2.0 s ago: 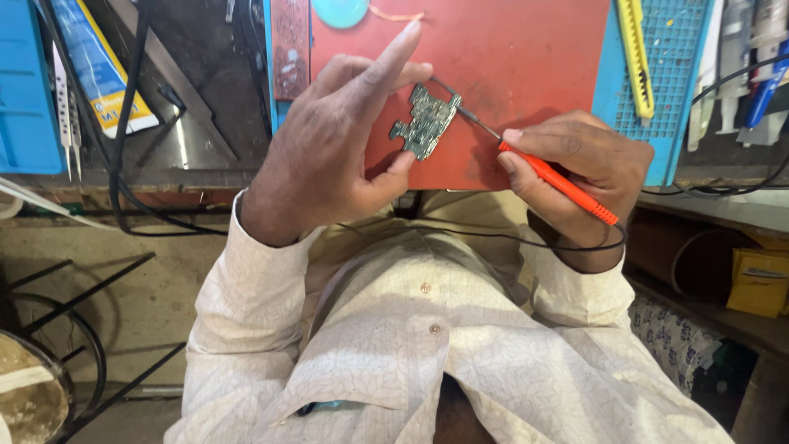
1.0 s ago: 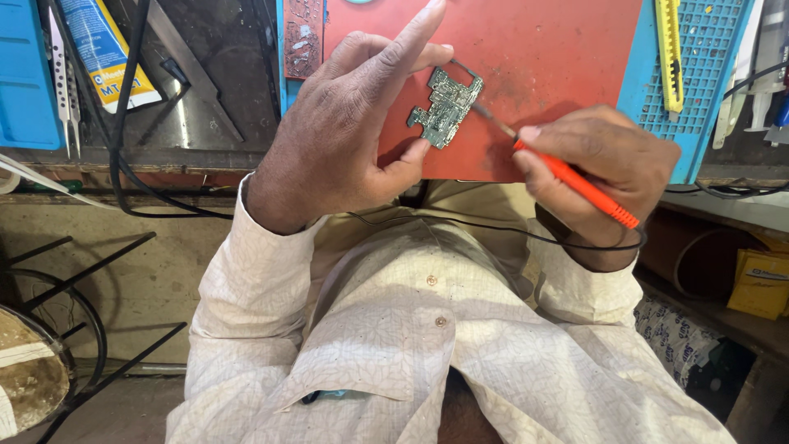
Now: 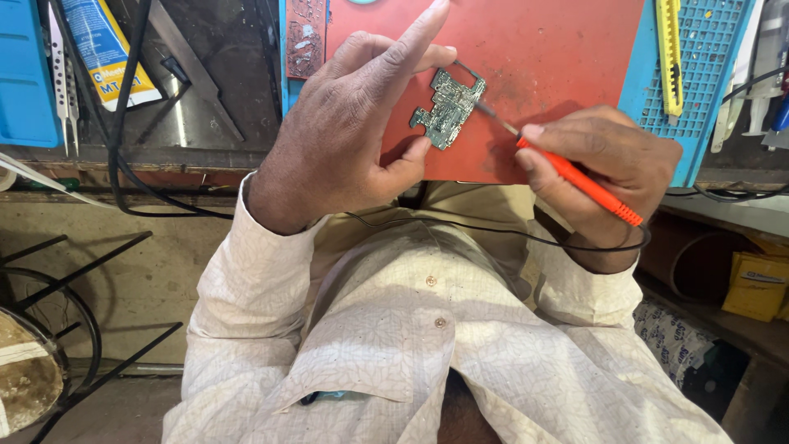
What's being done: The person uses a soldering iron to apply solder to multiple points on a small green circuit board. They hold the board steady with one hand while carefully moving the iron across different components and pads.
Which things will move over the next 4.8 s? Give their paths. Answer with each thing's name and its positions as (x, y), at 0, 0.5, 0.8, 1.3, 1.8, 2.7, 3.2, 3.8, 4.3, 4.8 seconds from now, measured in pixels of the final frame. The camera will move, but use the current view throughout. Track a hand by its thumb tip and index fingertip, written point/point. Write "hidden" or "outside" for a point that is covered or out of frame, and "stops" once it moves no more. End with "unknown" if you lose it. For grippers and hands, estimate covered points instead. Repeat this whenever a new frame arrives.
orange soldering iron: (560, 165) (563, 165) (583, 164) (507, 151) (492, 152) (497, 149) (495, 151) (478, 149) (467, 149) (476, 138)
small green circuit board: (449, 107) (447, 108) (447, 103) (418, 88) (410, 79) (419, 77) (417, 83) (401, 83) (397, 80) (396, 76)
left hand: (412, 141)/(430, 7) (408, 142)/(438, 13) (429, 138)/(424, 26) (417, 132)/outside (414, 129)/outside (417, 132)/outside (418, 135)/outside (410, 132)/outside (408, 131)/outside (407, 128)/outside
right hand: (520, 156)/(533, 134) (533, 147)/(545, 128) (561, 141)/(565, 125) (476, 125)/(489, 113) (462, 128)/(470, 106) (463, 130)/(471, 104) (460, 133)/(468, 109) (443, 136)/(452, 116) (442, 130)/(450, 109) (441, 121)/(452, 108)

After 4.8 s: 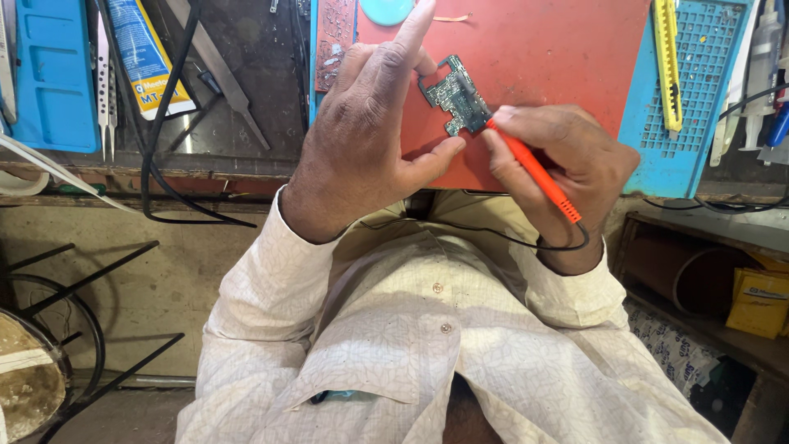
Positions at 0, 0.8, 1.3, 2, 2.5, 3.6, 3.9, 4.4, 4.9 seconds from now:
orange soldering iron: (521, 154) (521, 152) (509, 157) (521, 153) (513, 159) (547, 157) (534, 165) (540, 162) (527, 166)
small green circuit board: (454, 96) (453, 95) (452, 94) (452, 94) (453, 94) (475, 96) (475, 97) (468, 98) (463, 98)
left hand: (455, 145)/(419, 7) (456, 143)/(420, 7) (453, 143)/(416, 8) (454, 141)/(417, 10) (455, 142)/(419, 13) (465, 145)/(436, 7) (464, 146)/(441, 6) (465, 145)/(429, 13) (465, 146)/(431, 10)
right hand: (486, 138)/(500, 126) (486, 133)/(497, 121) (487, 141)/(497, 124) (488, 139)/(500, 120) (488, 140)/(501, 122) (510, 136)/(521, 121) (508, 145)/(522, 128) (506, 144)/(518, 129) (502, 142)/(515, 130)

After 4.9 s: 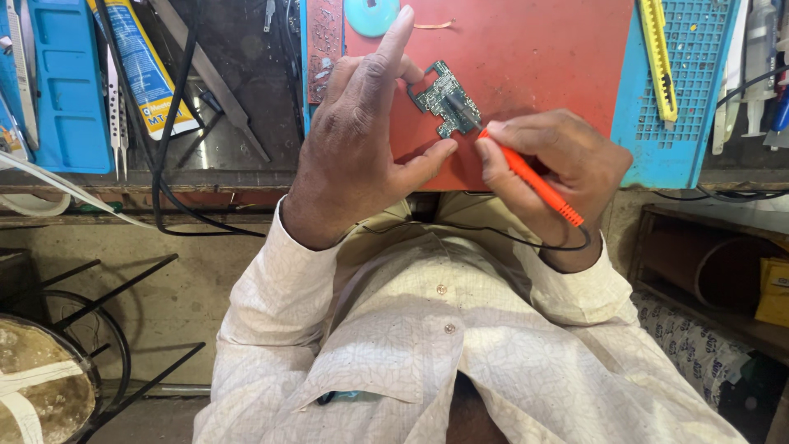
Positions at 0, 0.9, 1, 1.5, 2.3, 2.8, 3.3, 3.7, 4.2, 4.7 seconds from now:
orange soldering iron: (515, 164) (520, 158) (522, 156) (513, 161) (526, 153) (519, 155) (511, 160) (515, 157) (510, 162) (531, 153)
small green circuit board: (444, 100) (443, 95) (443, 95) (443, 95) (445, 98) (442, 99) (444, 100) (444, 102) (447, 102) (466, 101)
left hand: (452, 148)/(402, 16) (450, 145)/(403, 4) (451, 144)/(403, 4) (451, 144)/(405, 6) (452, 146)/(400, 20) (451, 146)/(403, 13) (450, 145)/(402, 19) (452, 145)/(401, 26) (449, 148)/(400, 25) (456, 146)/(428, 9)

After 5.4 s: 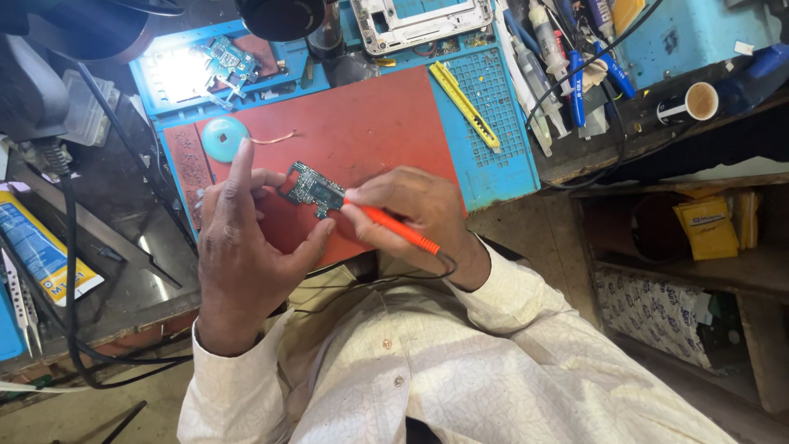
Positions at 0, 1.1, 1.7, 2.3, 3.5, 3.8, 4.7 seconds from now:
orange soldering iron: (376, 217) (371, 231) (365, 218) (369, 211) (360, 222) (358, 227) (371, 224)
small green circuit board: (313, 189) (302, 199) (290, 195) stops
left hand: (326, 226)/(249, 143) (319, 231)/(238, 175) (311, 229)/(223, 160) (316, 224)/(227, 155) (303, 221)/(227, 158) (303, 220)/(229, 158) (306, 219)/(236, 162)
right hand: (353, 216)/(352, 199) (345, 224)/(345, 212) (337, 209)/(336, 196) (339, 199)/(343, 189) (332, 214)/(334, 203) (332, 221)/(333, 210) (341, 219)/(345, 208)

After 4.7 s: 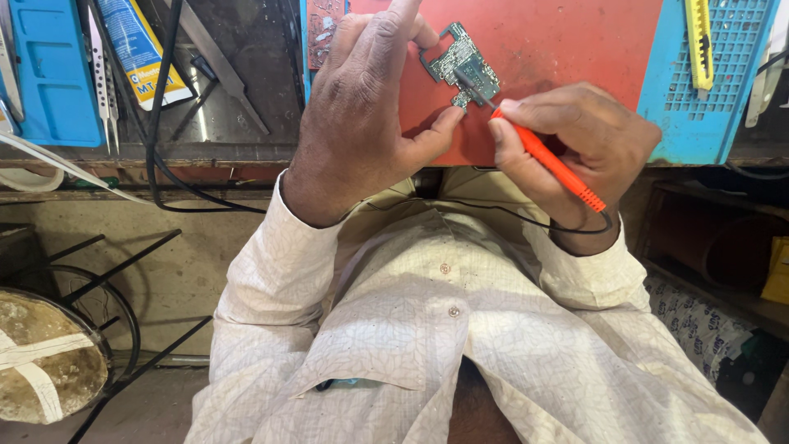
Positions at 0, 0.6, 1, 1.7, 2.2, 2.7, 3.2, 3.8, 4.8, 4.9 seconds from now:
orange soldering iron: (533, 144) (531, 145) (535, 145) (531, 157) (526, 146) (515, 146) (516, 140) (517, 139) (521, 139) (532, 128)
right hand: (494, 126)/(510, 112) (492, 126)/(507, 113) (493, 127)/(507, 108) (498, 139)/(510, 123) (485, 123)/(502, 115) (477, 123)/(495, 112) (480, 120)/(496, 106) (479, 117)/(493, 103) (488, 121)/(500, 107) (499, 104)/(514, 89)

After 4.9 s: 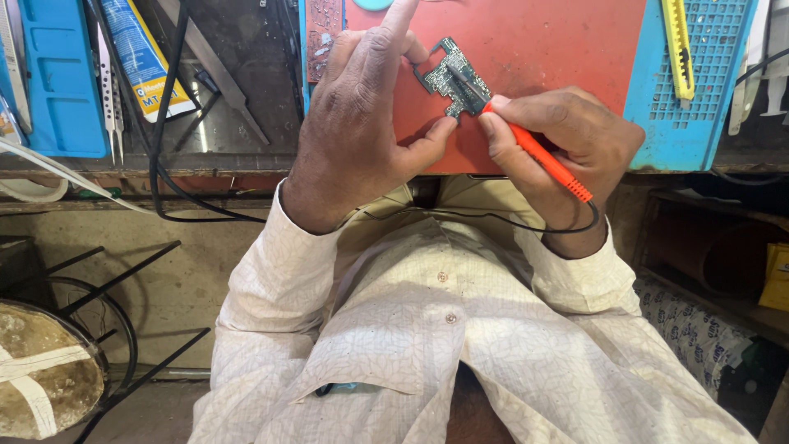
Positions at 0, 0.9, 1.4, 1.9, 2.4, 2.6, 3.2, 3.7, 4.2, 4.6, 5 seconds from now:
orange soldering iron: (520, 137) (522, 135) (531, 126) (519, 142) (538, 138) (536, 142) (533, 145) (537, 138) (526, 140) (573, 116) (659, 99)
small green circuit board: (454, 78) (453, 78) (457, 76) (454, 77) (456, 76) (459, 77) (457, 80) (457, 79) (457, 79) (466, 84) (469, 93)
left hand: (440, 123)/outside (441, 123)/(408, 3) (440, 120)/outside (441, 120)/(405, 1) (447, 118)/outside (448, 121)/outside (450, 122)/outside (450, 119)/outside (450, 119)/outside (452, 123)/outside (433, 113)/outside
right hand: (488, 115)/(502, 101) (487, 112)/(502, 104) (498, 106)/(511, 91) (492, 122)/(503, 105) (503, 122)/(516, 112) (503, 123)/(516, 114) (505, 127)/(516, 115) (504, 120)/(516, 107) (499, 125)/(508, 112) (563, 95)/(567, 89) (698, 71)/(649, 85)

